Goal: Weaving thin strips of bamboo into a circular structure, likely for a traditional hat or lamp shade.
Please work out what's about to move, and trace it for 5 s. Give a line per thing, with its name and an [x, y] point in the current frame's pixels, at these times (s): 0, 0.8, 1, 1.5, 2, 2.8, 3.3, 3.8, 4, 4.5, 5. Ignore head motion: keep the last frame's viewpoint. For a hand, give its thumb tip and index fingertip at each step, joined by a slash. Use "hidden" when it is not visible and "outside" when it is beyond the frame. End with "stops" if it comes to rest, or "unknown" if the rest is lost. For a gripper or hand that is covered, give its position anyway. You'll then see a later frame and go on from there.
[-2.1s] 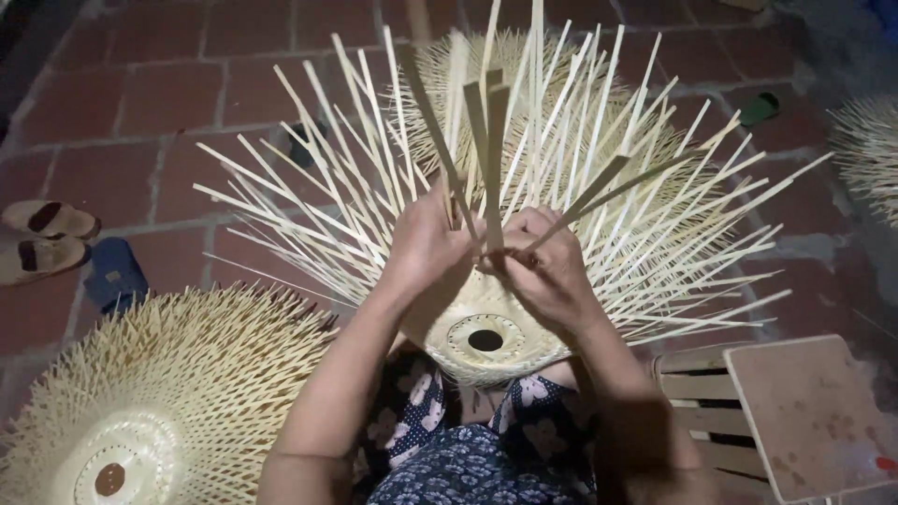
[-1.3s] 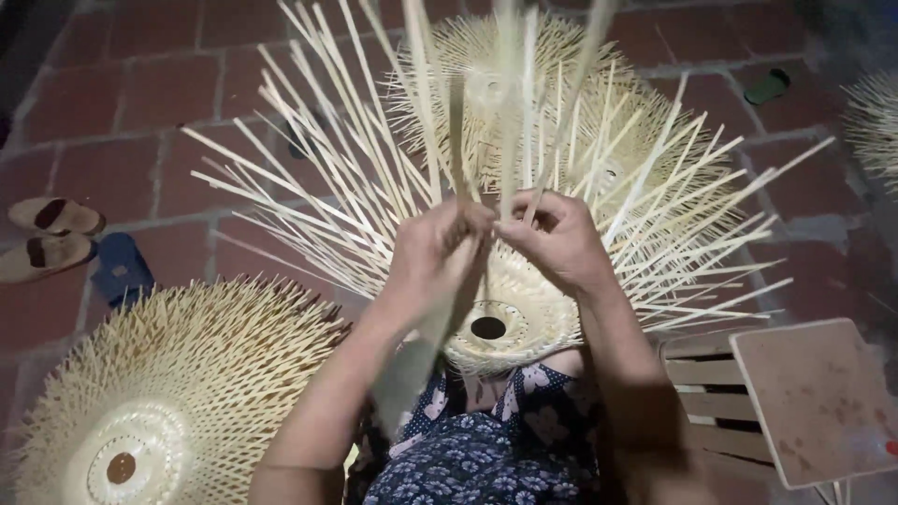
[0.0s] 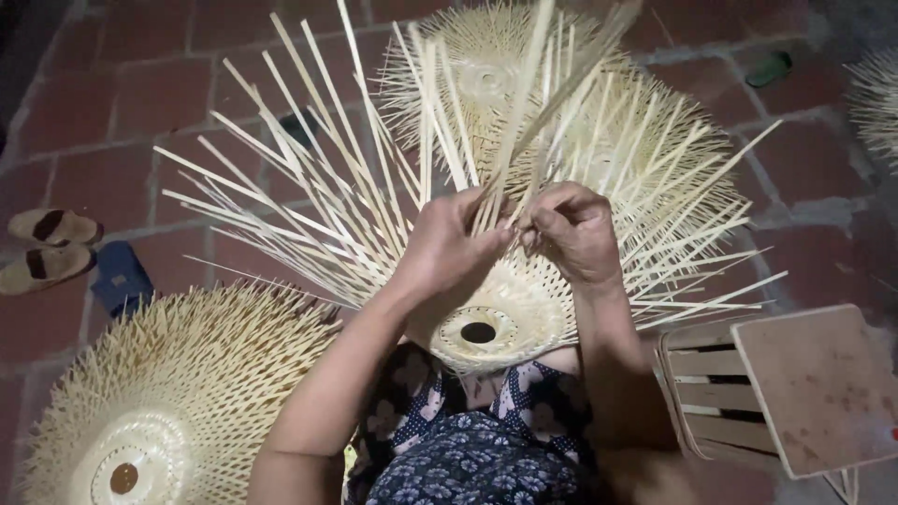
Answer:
woven bamboo shade with long loose strips: [494, 290] [500, 300] [498, 297] [499, 299] [493, 290] [488, 286] [488, 291] [478, 290] [473, 292] [481, 287] [485, 294]
left hand: [505, 237]/[492, 187] [520, 259]/[516, 257] [493, 240]/[498, 219] [513, 248]/[502, 229] [505, 233]/[487, 233] [457, 231]/[461, 229] [461, 246]/[467, 240] [428, 206]/[379, 183] [461, 210]/[415, 143] [455, 243]/[442, 242] [462, 238]/[467, 241]
right hand: [541, 214]/[537, 217] [501, 257]/[499, 242] [516, 253]/[514, 238] [528, 248]/[530, 243] [541, 201]/[541, 170] [490, 246]/[504, 192] [479, 250]/[489, 246] [471, 237]/[485, 244] [461, 250]/[473, 247] [472, 231]/[483, 240] [482, 233]/[477, 214]

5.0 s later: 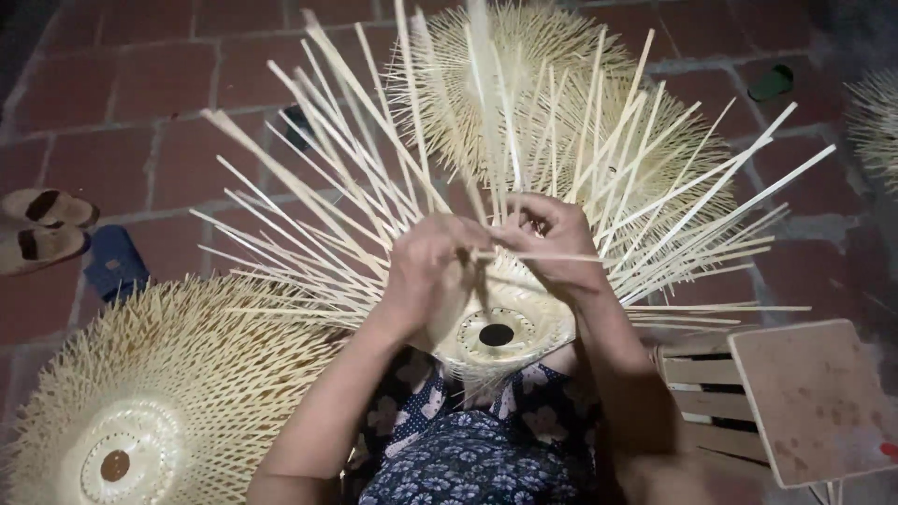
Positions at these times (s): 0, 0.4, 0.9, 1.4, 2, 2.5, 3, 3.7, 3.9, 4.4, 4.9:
woven bamboo shade with long loose strips: [497, 293] [499, 296] [503, 294] [504, 298] [508, 296] [510, 297] [508, 296] [511, 298] [512, 299] stops
left hand: [477, 236]/[482, 239] [508, 237]/[502, 199] [514, 238]/[498, 182] [497, 251]/[492, 236] [513, 248]/[511, 245] [495, 243]/[492, 243] [502, 245]/[506, 223] [510, 234]/[511, 206] [518, 243]/[515, 216] [521, 246]/[514, 237] [530, 251]/[538, 236]
right hand: [497, 232]/[493, 212] [518, 259]/[515, 244] [530, 233]/[529, 222] [513, 243]/[507, 209] [535, 234]/[557, 176] [511, 253]/[509, 222] [510, 246]/[513, 239] [526, 242]/[524, 238] [537, 255]/[533, 244] [545, 245]/[543, 246] [574, 219]/[568, 219]

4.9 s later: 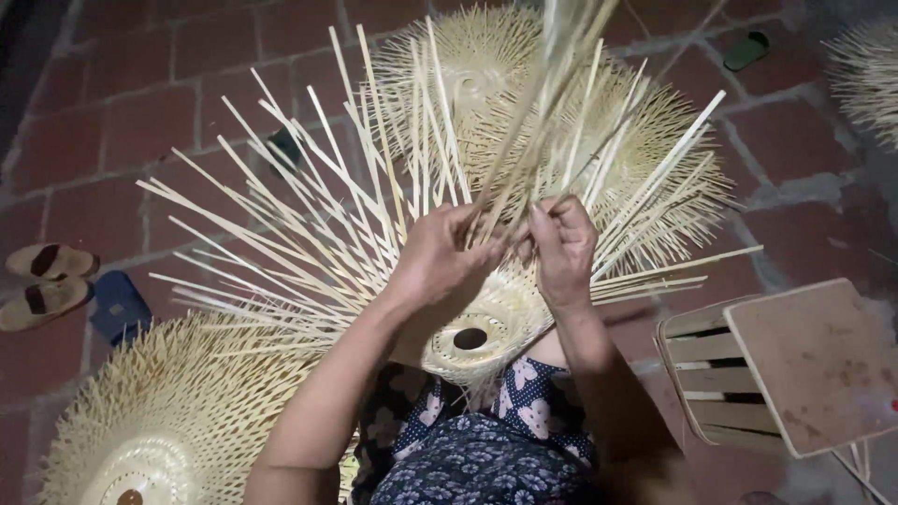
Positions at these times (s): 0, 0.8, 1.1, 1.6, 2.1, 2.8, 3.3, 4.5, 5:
woven bamboo shade with long loose strips: [494, 297] [509, 236] [511, 219] [489, 271] [485, 287] [487, 290] [491, 285] [496, 289] [502, 287]
left hand: [498, 248]/[505, 232] [487, 185]/[485, 175] [481, 166]/[487, 151] [470, 224]/[466, 213] [464, 239]/[466, 231] [476, 233]/[471, 235] [477, 243]/[475, 227] [496, 235]/[490, 210] [491, 224]/[486, 206]
right hand: [538, 212]/[533, 212] [553, 185]/[585, 130] [545, 184]/[571, 114] [490, 231]/[501, 208] [482, 260]/[499, 235] [487, 228]/[485, 210] [501, 238]/[500, 231] [520, 230]/[522, 218] [531, 203]/[531, 205]

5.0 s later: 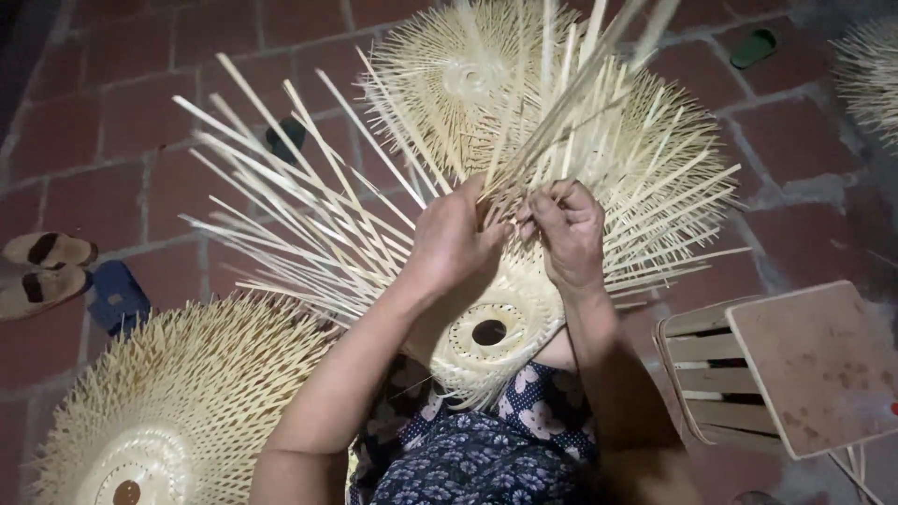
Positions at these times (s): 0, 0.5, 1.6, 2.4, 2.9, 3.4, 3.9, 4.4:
woven bamboo shade with long loose strips: [508, 289] [514, 290] [530, 294] [521, 241] [495, 274] [492, 276] [476, 269] [486, 274]
left hand: [498, 225]/[492, 206] [506, 237]/[505, 230] [508, 241]/[515, 243] [502, 170]/[507, 152] [474, 227]/[461, 225] [470, 220]/[471, 212] [403, 219]/[301, 235] [492, 209]/[467, 159]
right hand: [539, 204]/[538, 205] [564, 207]/[564, 204] [540, 250]/[533, 211] [601, 172]/[610, 161] [535, 215]/[545, 195] [497, 217]/[490, 192] [491, 228]/[495, 221] [485, 236]/[489, 226]

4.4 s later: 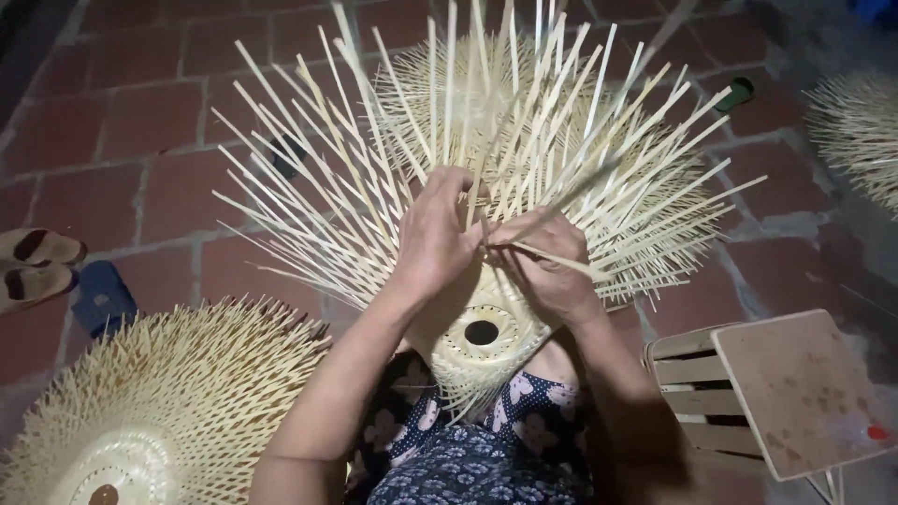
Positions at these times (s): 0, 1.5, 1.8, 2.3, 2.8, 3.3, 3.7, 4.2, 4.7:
woven bamboo shade with long loose strips: [487, 289] [498, 298] [499, 295] [508, 296] [516, 292] [522, 304] [511, 285] [498, 264] [506, 292]
left hand: [494, 225]/[472, 177] [488, 259]/[490, 250] [484, 248]/[473, 229] [499, 250]/[492, 242] [499, 234]/[489, 231] [524, 254]/[512, 241] [484, 227]/[479, 221] [455, 201]/[454, 195] [477, 237]/[471, 233]
right hand: [487, 251]/[491, 242] [502, 222]/[509, 214] [517, 240]/[520, 235] [507, 219]/[507, 199] [529, 218]/[534, 207] [494, 203]/[510, 176] [505, 189]/[503, 168] [518, 172]/[516, 142] [534, 207]/[532, 188]

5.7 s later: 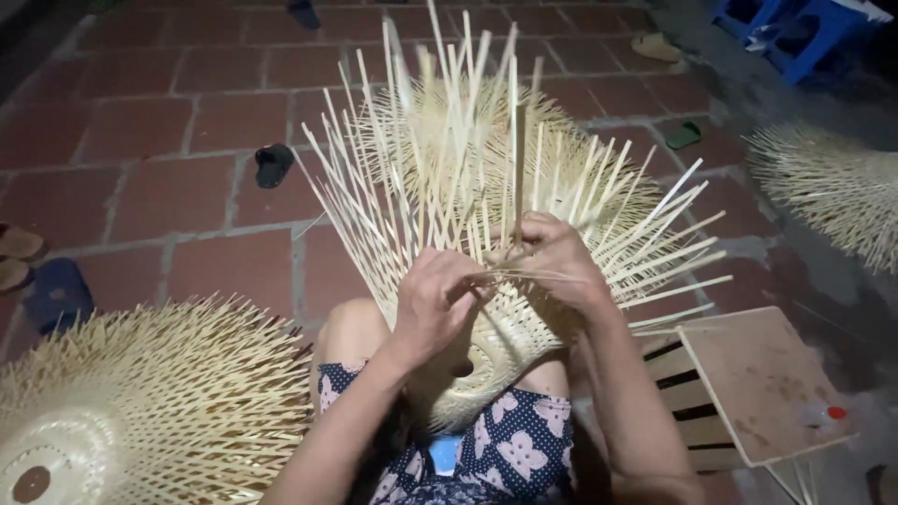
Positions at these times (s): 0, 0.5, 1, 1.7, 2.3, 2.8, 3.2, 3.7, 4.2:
woven bamboo shade with long loose strips: [502, 320] [498, 323] [495, 328] [476, 327] [490, 334] [496, 338] stops
left hand: [490, 284]/[484, 277] [485, 293]/[478, 282] [488, 294]/[489, 287] [454, 288]/[462, 261] [478, 309]/[477, 280] [491, 319]/[486, 310] [489, 318]/[484, 286] [493, 312]/[493, 299] [496, 306]/[497, 298]
right hand: [489, 263]/[505, 260] [522, 259]/[520, 253] [513, 243]/[534, 233] [506, 259]/[494, 235] [494, 276]/[499, 263] [523, 268]/[523, 246] [539, 261]/[545, 256] [508, 269]/[513, 257] [505, 280]/[516, 259]

